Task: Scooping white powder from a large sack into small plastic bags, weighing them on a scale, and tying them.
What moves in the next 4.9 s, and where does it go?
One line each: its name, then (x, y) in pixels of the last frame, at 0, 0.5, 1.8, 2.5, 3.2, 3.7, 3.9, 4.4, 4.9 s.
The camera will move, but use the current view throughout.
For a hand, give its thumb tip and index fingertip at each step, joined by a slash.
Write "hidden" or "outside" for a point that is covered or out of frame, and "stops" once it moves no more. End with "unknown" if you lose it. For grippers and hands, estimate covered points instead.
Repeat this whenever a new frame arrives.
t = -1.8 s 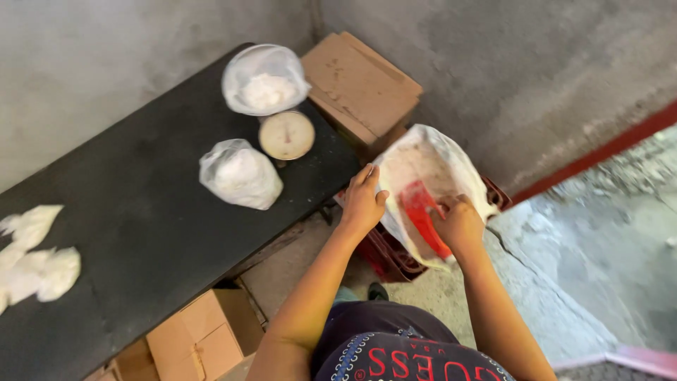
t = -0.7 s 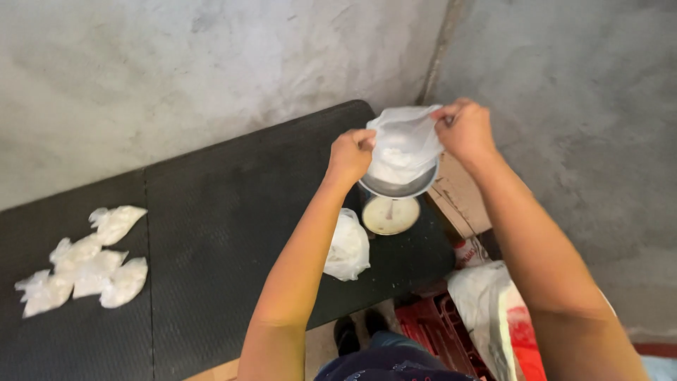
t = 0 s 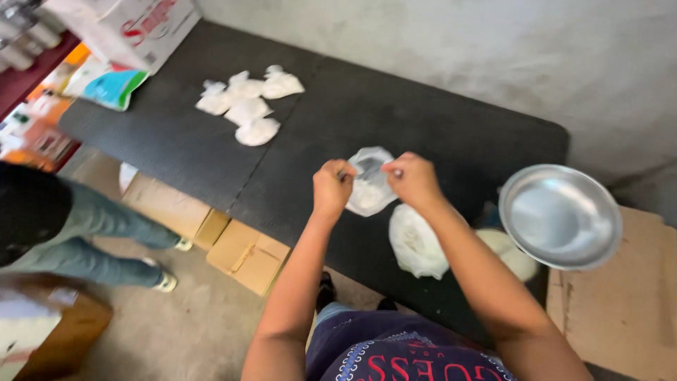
small plastic bag of white powder: (369, 184) (343, 194) (359, 206) (391, 126) (366, 195) (371, 208) stops
left hand: (349, 174)/(352, 170) (317, 187)/(318, 178) (371, 191)/(368, 189) (378, 130)/(381, 123) (362, 180)/(372, 171) (367, 204)/(372, 200) (369, 202)/(373, 200) (367, 203)/(365, 201) (372, 199)/(370, 203)
right hand: (390, 174)/(384, 168) (375, 182)/(367, 177) (377, 166)/(373, 162) (385, 183)/(379, 177) (377, 171)/(374, 163) (369, 209)/(371, 203) (371, 205)/(374, 201) stops

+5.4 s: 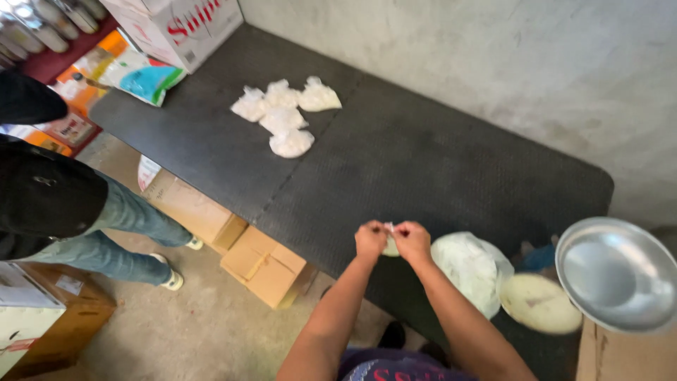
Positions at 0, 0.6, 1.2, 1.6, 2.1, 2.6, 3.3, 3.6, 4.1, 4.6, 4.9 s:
small plastic bag of white powder: (390, 242) (400, 230) (394, 231) (394, 231) (360, 167) (329, 129) (320, 115) stops
left hand: (386, 231)/(386, 231) (386, 230)/(387, 231) (376, 245)/(370, 222) (376, 233)/(374, 223) (343, 170)/(343, 168) (315, 128)/(314, 126) (345, 129)/(344, 115) (367, 151)/(366, 135) (434, 224)/(440, 209) (480, 257)/(489, 247) (469, 263)/(473, 256)
right hand: (391, 230)/(395, 230) (404, 232)/(405, 230) (412, 235)/(413, 218) (410, 228)/(405, 223) (378, 165)/(378, 164) (346, 128)/(346, 126) (353, 132)/(359, 121) (374, 153)/(383, 141) (441, 227)/(454, 213) (478, 257)/(489, 248) (475, 272)/(483, 262)

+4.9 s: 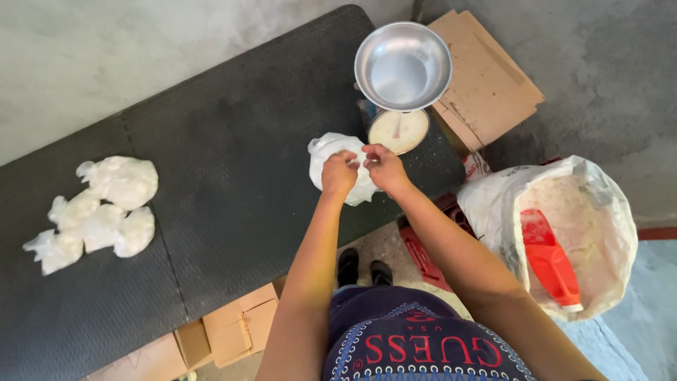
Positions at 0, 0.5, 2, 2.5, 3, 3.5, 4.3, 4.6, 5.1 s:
small translucent plastic bag: hidden hidden (455, 180) (476, 205) (484, 219) (459, 209) (457, 219) (467, 217) (451, 213)
left hand: (357, 160)/(354, 153) (345, 164)/(345, 164) (438, 182)/(440, 149) (451, 184)/(448, 182) (478, 211)/(476, 211) (454, 182)/(451, 191) (460, 182)/(453, 184) (449, 206)/(443, 198) (440, 194)/(440, 193)
right hand: (366, 161)/(363, 150) (375, 176)/(376, 160) (477, 197)/(476, 193) (529, 216)/(519, 230) (486, 222)/(496, 216) (477, 212)/(472, 213) (466, 217)/(464, 215) (510, 209)/(504, 210) (468, 222)/(465, 212)

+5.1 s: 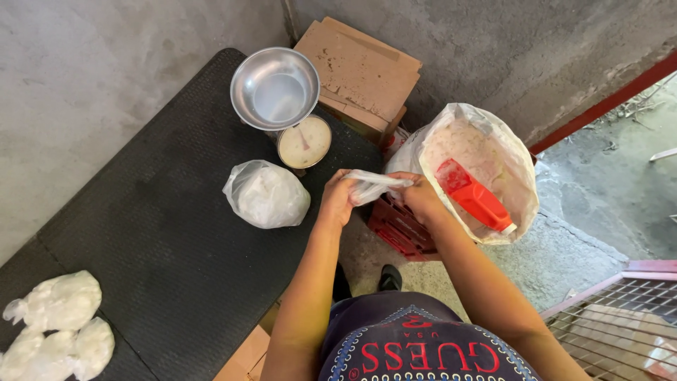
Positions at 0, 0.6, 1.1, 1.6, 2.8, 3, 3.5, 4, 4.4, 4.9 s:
small translucent plastic bag: (374, 185) (370, 189) (381, 178) (335, 121) (272, 107) (270, 104) (270, 96) (281, 95) stops
left hand: (356, 174)/(356, 173) (350, 180)/(352, 170) (354, 184)/(357, 172) (331, 151)/(322, 119) (256, 131)/(255, 105) (257, 132)/(254, 104) (276, 126)/(254, 93) (369, 155)/(351, 123) (435, 191)/(425, 164) (454, 203)/(435, 171)
right hand: (392, 187)/(387, 179) (383, 197)/(383, 193) (411, 167)/(405, 154) (363, 130)/(340, 101) (303, 99)/(284, 81) (302, 102)/(280, 81) (309, 115)/(287, 79) (379, 164)/(372, 121) (484, 204)/(483, 180) (497, 202)/(501, 194)

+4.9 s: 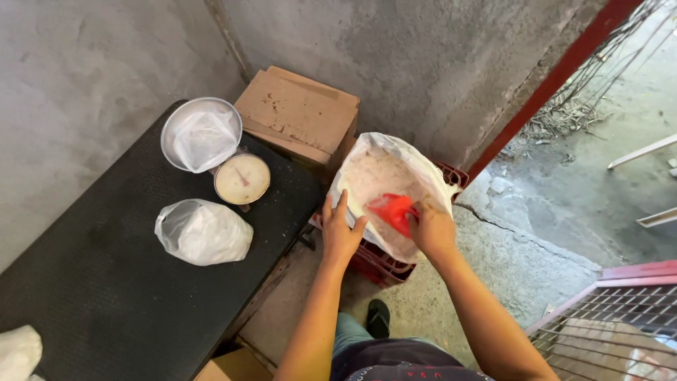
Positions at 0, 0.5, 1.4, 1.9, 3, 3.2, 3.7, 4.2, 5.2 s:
red plastic scoop: (398, 213) (373, 177) (401, 222) (390, 198) (375, 204) (372, 204) (378, 205) (335, 187) (204, 120)
left hand: (365, 219)/(344, 191) (361, 208)/(345, 183) (338, 160)/(333, 162) (346, 211)/(320, 191) (337, 219)/(332, 223) (337, 219)/(332, 224) (347, 216)/(334, 223) (282, 193)/(266, 186) (178, 150)/(178, 121)
right hand: (409, 216)/(413, 208) (390, 176)/(389, 169) (408, 219)/(420, 217) (397, 205)/(405, 204) (381, 214)/(390, 211) (377, 212)/(386, 207) (386, 215)/(395, 213) (346, 193)/(355, 190) (206, 115)/(210, 111)

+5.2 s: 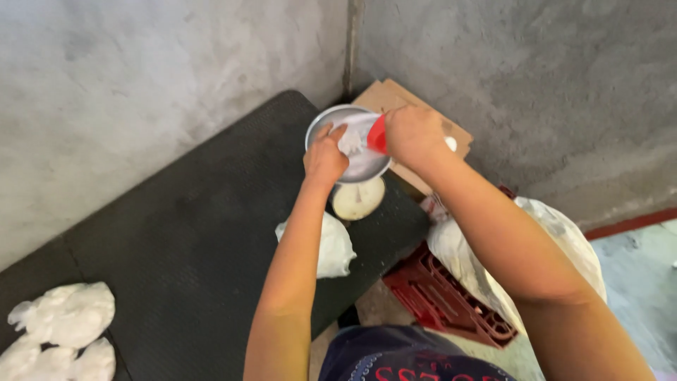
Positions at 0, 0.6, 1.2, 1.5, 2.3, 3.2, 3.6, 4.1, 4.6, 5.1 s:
red plastic scoop: (381, 133) (466, 192) (590, 289) (538, 310) (514, 284) (530, 284) (556, 282) (444, 201) (371, 138) (376, 141)
small translucent plastic bag: (358, 146) (342, 140) stops
left hand: (335, 155)/(346, 124) (380, 183)/(380, 160) (518, 260)/(517, 227) (491, 277)/(472, 239) (481, 277)/(467, 242) (482, 276)/(464, 239) (479, 257)/(454, 218) (365, 187)/(360, 157) (342, 146)/(340, 132) (333, 148)/(339, 125)
right hand: (398, 132)/(399, 129) (483, 203)/(494, 190) (608, 306)/(617, 308) (550, 324)/(561, 324) (521, 295)/(533, 299) (542, 303)/(552, 305) (573, 299)/(585, 298) (462, 210)/(471, 196) (383, 135)/(390, 127) (390, 141)/(398, 128)

